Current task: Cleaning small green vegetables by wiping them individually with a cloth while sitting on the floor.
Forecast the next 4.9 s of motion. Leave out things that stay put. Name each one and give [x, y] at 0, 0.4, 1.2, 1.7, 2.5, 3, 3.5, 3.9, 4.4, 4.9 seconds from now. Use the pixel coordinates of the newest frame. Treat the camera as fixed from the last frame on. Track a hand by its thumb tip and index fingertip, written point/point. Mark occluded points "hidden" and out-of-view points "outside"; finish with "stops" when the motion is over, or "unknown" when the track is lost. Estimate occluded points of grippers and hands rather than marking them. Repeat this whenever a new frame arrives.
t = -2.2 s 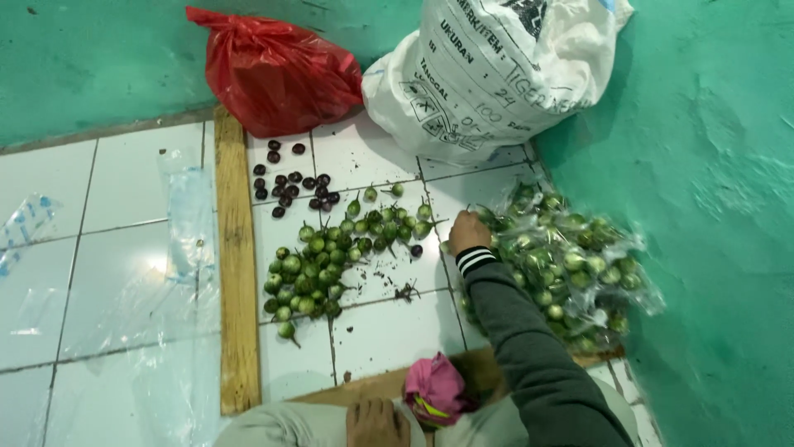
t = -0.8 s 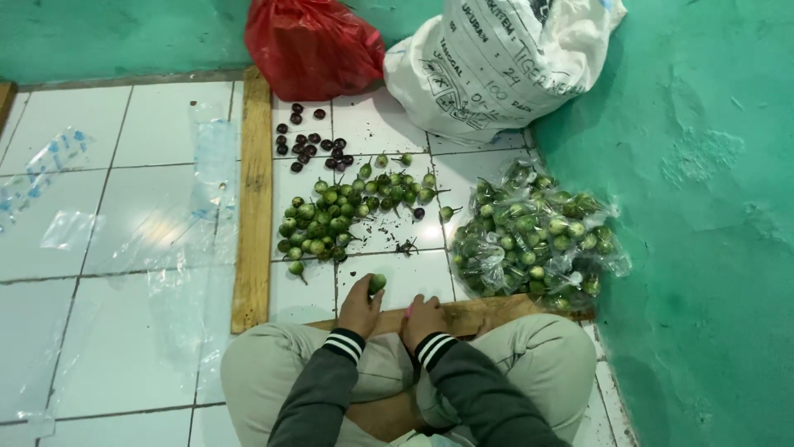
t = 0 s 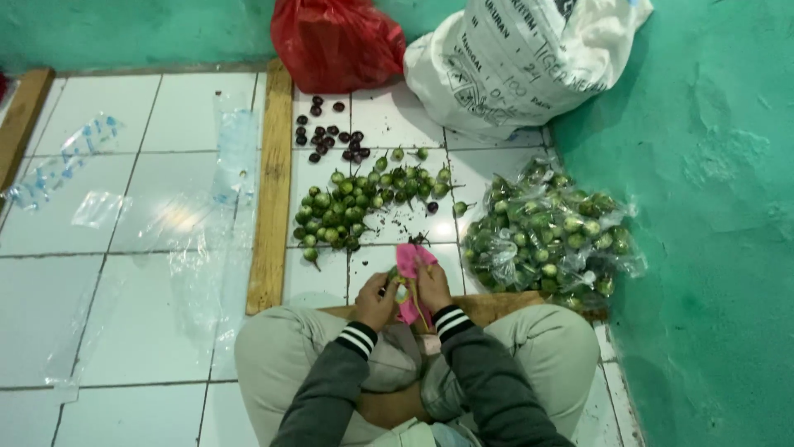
pink cloth with yellow trim: [411, 276] [401, 279] [410, 277] [407, 291] [472, 227] [495, 206] [477, 203] [435, 239] [425, 260] [425, 240]
small round green eggplant: [460, 209] [460, 209] [460, 209] [460, 209] hidden hidden hidden hidden hidden [407, 241]
left hand: [396, 284]/[395, 281] [393, 294]/[399, 291] [388, 285]/[388, 271] [399, 295]/[393, 271] [420, 257]/[401, 244] [462, 216]/[459, 202] [453, 214]/[450, 204] [426, 246]/[424, 233] [408, 255]/[407, 245] [403, 247]/[403, 239]
right hand: [413, 261]/[411, 277] [401, 265]/[408, 286] [414, 259]/[411, 284] [394, 285]/[404, 297] [461, 217]/[464, 224] [485, 193]/[490, 208] [464, 186]/[462, 202] [429, 226]/[435, 243] [408, 260]/[411, 255] [422, 224]/[416, 240]

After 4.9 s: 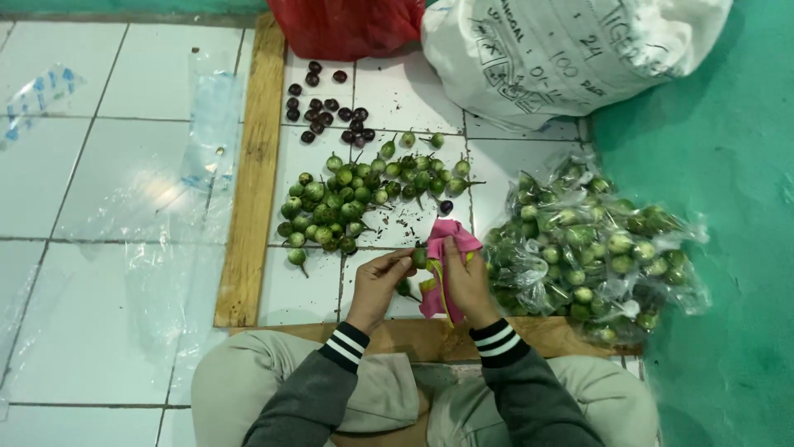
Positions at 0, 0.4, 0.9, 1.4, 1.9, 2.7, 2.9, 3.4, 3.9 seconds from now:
pink cloth with yellow trim: [444, 261] [436, 269] [430, 270] [445, 256] [441, 262] [440, 264] [439, 264] [436, 273] [428, 282]
small round green eggplant: [419, 257] hidden hidden hidden [394, 292] [401, 296] [401, 296] [401, 296] hidden
small round green eggplant: hidden hidden hidden hidden hidden hidden hidden [322, 246] [401, 280]
left hand: [411, 259]/[412, 249] [421, 266]/[422, 257] [406, 262]/[410, 259] [388, 264]/[389, 269] [386, 289]/[383, 291] [342, 249]/[325, 248] [344, 232]/[316, 222] [339, 245]/[331, 240] [417, 290]/[413, 269]
right hand: [442, 238]/[432, 257] [431, 247]/[429, 269] [413, 262]/[414, 261] [440, 261]/[441, 267] [433, 253]/[437, 259] [432, 251]/[434, 259] [432, 253]/[434, 263] [437, 250]/[429, 266] [416, 261]/[417, 279]

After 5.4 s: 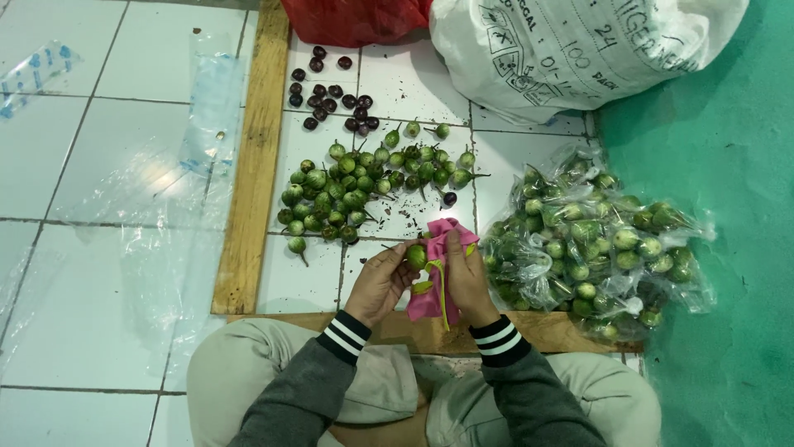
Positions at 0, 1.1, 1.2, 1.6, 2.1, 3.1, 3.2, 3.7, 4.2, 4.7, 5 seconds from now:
pink cloth with yellow trim: [438, 267] [438, 254] [437, 256] [440, 250] [441, 258] [459, 318] stops
small round green eggplant: [417, 255] [418, 254] [417, 254] [414, 255] [414, 265] [197, 247] [202, 243] [202, 221] [181, 226] [165, 253] [270, 258]
small clear plastic bag: hidden hidden hidden hidden hidden hidden hidden [178, 272] [170, 276] [241, 243] [299, 244]
left hand: [404, 245]/[415, 252] [414, 253]/[417, 249] [422, 258]/[421, 251] [406, 253]/[415, 251] [417, 262]/[419, 257] [194, 243]/[199, 230] [200, 234]/[201, 223] [200, 216]/[203, 202] [179, 217]/[181, 203] [159, 233]/[173, 237] [257, 230]/[278, 240]
right hand: [447, 229]/[427, 239] [429, 238]/[422, 251] [431, 236]/[418, 240] [434, 226]/[421, 244] [429, 245]/[440, 272] [280, 300]/[285, 296] [262, 291]/[267, 281] [193, 271]/[167, 246] [195, 272]/[176, 262] [249, 242]/[244, 244] [331, 262]/[332, 270]

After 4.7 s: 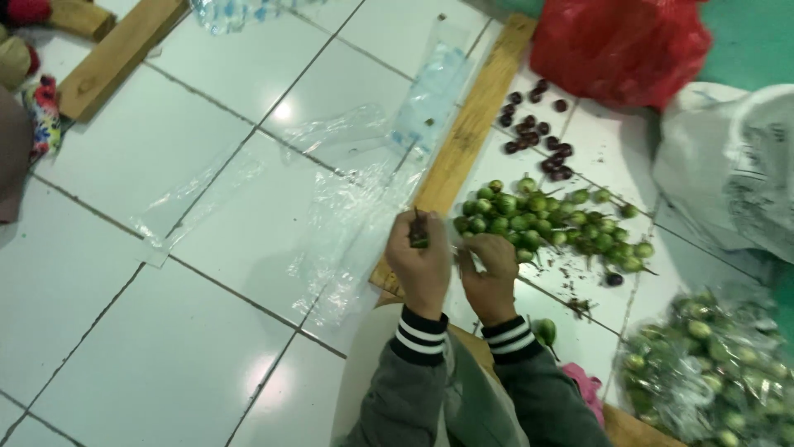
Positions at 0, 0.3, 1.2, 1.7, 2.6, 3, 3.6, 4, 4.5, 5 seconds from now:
small round green eggplant: [419, 233] [478, 274] [518, 334] [551, 399] [570, 398] [603, 393] [602, 400] [600, 397] [576, 360] [559, 353]
small clear plastic bag: [454, 246] [524, 279] [562, 361] [573, 402] [606, 403] [601, 391] [606, 383] [597, 389] [585, 371] [566, 360]
left hand: [426, 214]/[432, 222] [491, 246]/[486, 259] [535, 336]/[548, 330] [556, 404]/[582, 368] [570, 376]/[577, 379] [565, 389]/[582, 376] [566, 388]/[583, 375] [569, 372]/[573, 358] [580, 341]/[585, 335] [563, 345]/[574, 341]
right hand: [457, 247]/[455, 247] [543, 309]/[548, 320] [575, 385]/[585, 378] [567, 407]/[566, 402] [620, 417]/[613, 409] [628, 411]/[623, 406] [635, 412]/[621, 402] [624, 405]/[618, 401] [638, 392]/[635, 391] [526, 362]/[530, 346]

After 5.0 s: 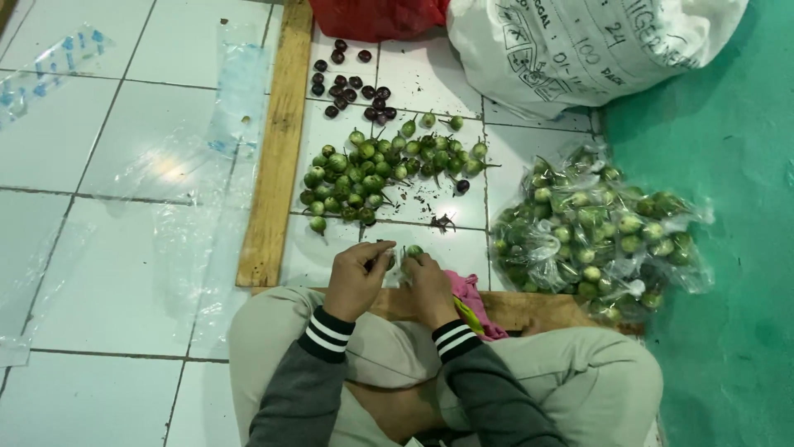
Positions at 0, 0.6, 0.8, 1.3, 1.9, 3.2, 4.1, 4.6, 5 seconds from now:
small dark green eggplant: [414, 252] hidden hidden hidden hidden hidden [398, 258] hidden hidden
small round green eggplant: [411, 268] [407, 259] [395, 265] [401, 262] [401, 262] hidden hidden hidden hidden
small clear plastic bag: [393, 264] [379, 256] [383, 258] [389, 262] [395, 263] [397, 263] [389, 270] stops
left hand: [388, 253]/[398, 246] [366, 245]/[374, 240] [371, 244]/[379, 241] [383, 257]/[388, 247] [392, 254]/[397, 251] [380, 247]/[386, 245] [378, 247]/[382, 245] [392, 257]/[397, 258] [380, 251]/[385, 248]
right hand: [405, 285]/[404, 270] [405, 265]/[409, 247] [390, 274]/[394, 251] [390, 269]/[405, 256] [387, 274]/[394, 260] [424, 253]/[434, 239] [399, 269]/[403, 255] [394, 271]/[390, 274] [395, 281]/[392, 281]

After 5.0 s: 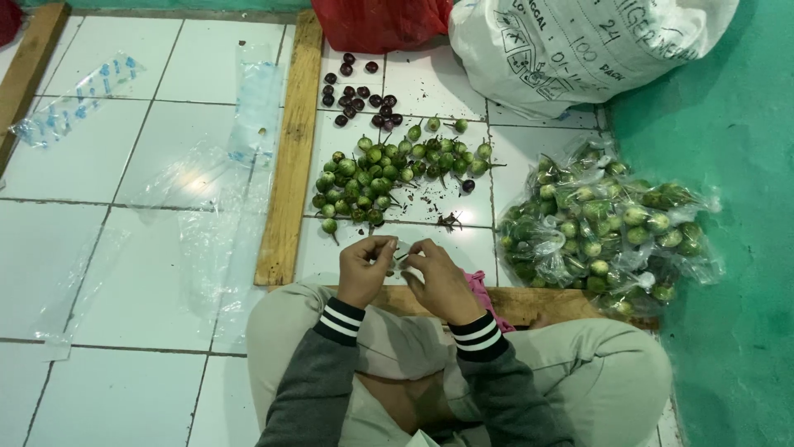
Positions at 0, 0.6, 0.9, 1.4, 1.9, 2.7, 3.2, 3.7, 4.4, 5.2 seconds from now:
small clear plastic bag: [401, 258] [440, 260] [435, 253] [449, 281] [433, 284] [445, 267] [461, 317] [440, 272] [434, 270] [427, 270]
left hand: [392, 242]/[397, 240] [407, 260]/[416, 234] [433, 264]/[444, 268] [451, 286]/[464, 289] [433, 290]/[441, 292] [439, 258]/[433, 261] [475, 290]/[484, 300] [436, 264]/[439, 257] [431, 267]/[438, 262] [433, 267]/[428, 269]
right hand: [408, 270]/[404, 271] [435, 256]/[432, 261] [434, 273]/[431, 253] [471, 237]/[474, 238] [450, 290]/[447, 288] [450, 255]/[443, 265] [466, 298]/[474, 314] [444, 267]/[440, 262] [439, 273]/[437, 265] [432, 271]/[430, 260]

